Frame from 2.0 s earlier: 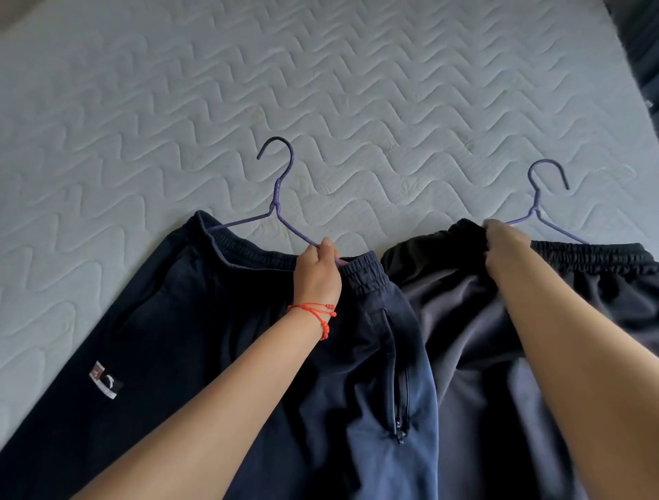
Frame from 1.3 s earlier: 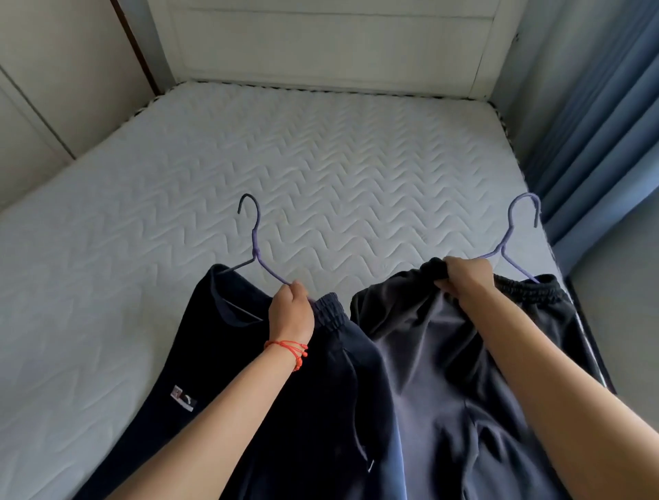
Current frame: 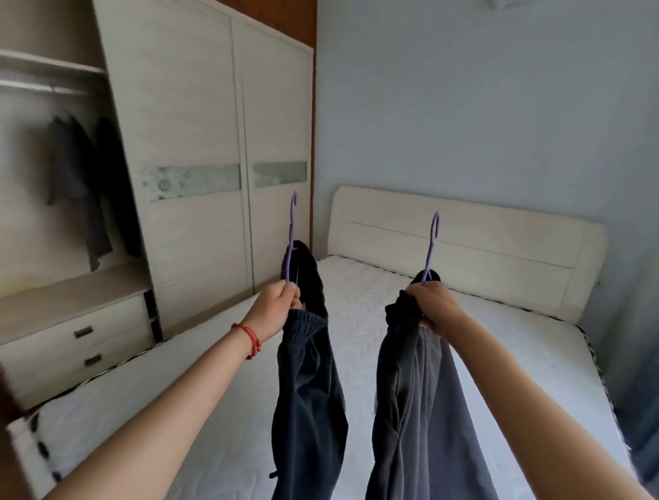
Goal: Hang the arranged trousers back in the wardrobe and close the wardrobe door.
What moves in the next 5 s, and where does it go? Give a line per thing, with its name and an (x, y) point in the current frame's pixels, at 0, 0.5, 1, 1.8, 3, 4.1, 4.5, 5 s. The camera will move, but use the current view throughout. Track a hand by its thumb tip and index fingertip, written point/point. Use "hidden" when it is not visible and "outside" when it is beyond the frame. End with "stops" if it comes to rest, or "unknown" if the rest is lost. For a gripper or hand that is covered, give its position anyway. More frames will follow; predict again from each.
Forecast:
navy trousers on purple hanger: (309, 387) (75, 403) outside outside outside outside outside outside
dark gray trousers on purple hanger: (422, 397) (234, 374) (3, 348) outside outside (12, 182) stops
left hand: (292, 283)/(296, 300) (55, 262)/(56, 282) outside outside outside outside stops
right hand: (407, 294)/(410, 296) (222, 264)/(214, 270) outside/(16, 230) outside outside (11, 147)/(6, 149) stops

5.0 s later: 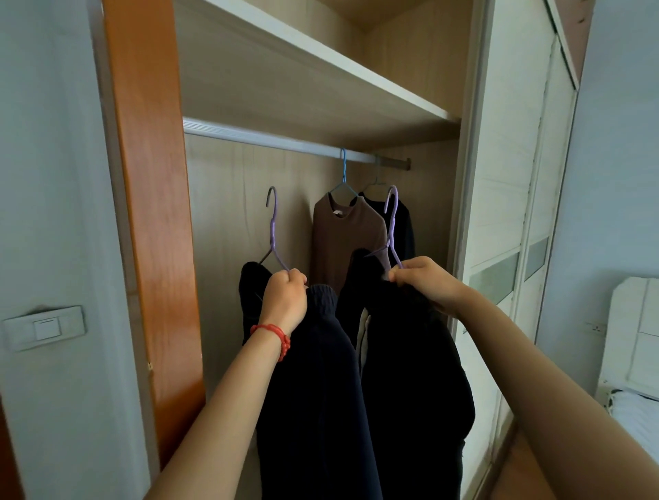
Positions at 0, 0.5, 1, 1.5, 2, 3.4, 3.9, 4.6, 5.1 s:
navy trousers on purple hanger: (314, 392) (332, 346) (359, 267) (352, 225) (310, 219) (284, 235) (275, 245) (249, 250) (248, 247)
dark gray trousers on purple hanger: (412, 381) (399, 334) (383, 264) (360, 235) (335, 225) (319, 239) (320, 246) (304, 246) (304, 244)
left hand: (297, 268)/(307, 286) (300, 249)/(312, 259) (295, 204)/(305, 212) (287, 165)/(299, 175) (253, 163)/(264, 172) (230, 181)/(241, 189) (221, 184)/(225, 191) (191, 178)/(187, 188) (196, 179)/(191, 190)
right hand: (387, 274)/(394, 286) (370, 250)/(377, 253) (352, 205)/(358, 209) (335, 184)/(342, 187) (313, 171)/(319, 176) (304, 188)/(304, 194) (308, 183)/(308, 192) (291, 186)/(290, 190) (290, 181)/(295, 192)

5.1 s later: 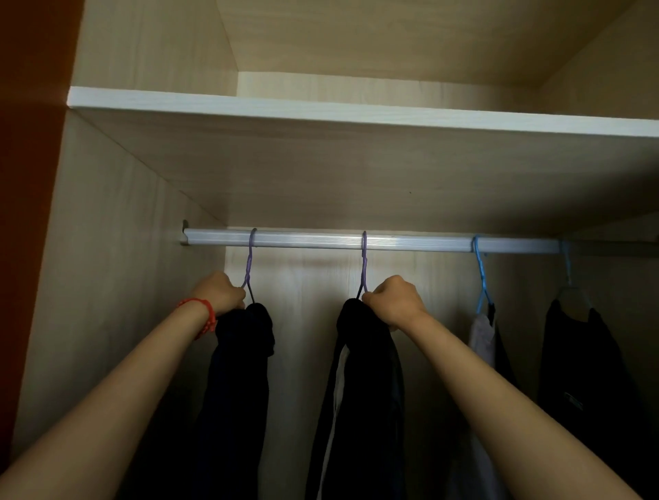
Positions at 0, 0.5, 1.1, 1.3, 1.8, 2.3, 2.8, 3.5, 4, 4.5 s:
navy trousers on purple hanger: (232, 402) (259, 361) stops
dark gray trousers on purple hanger: (360, 402) (376, 410) (364, 419) (362, 420) (368, 426) (368, 407) stops
mauve T-shirt on blue hanger: (482, 402) (482, 402) (515, 447) (527, 444) (512, 449) (513, 461) (539, 481) outside outside outside
left hand: (241, 295)/(238, 307) (361, 270)/(339, 292) (377, 309)/(363, 315) (376, 307)/(362, 314) (372, 307)/(367, 321) (401, 295)/(374, 286) (541, 346)/(499, 359) (525, 367)/(509, 379) (500, 379)/(480, 386) (466, 416)/(447, 381)
right hand: (364, 293)/(371, 309) (457, 289)/(471, 289) (488, 323)/(486, 317) (487, 325)/(492, 319) (487, 327)/(491, 325) (503, 333)/(499, 340) (586, 330)/(561, 321) outside outside (640, 388)/outside

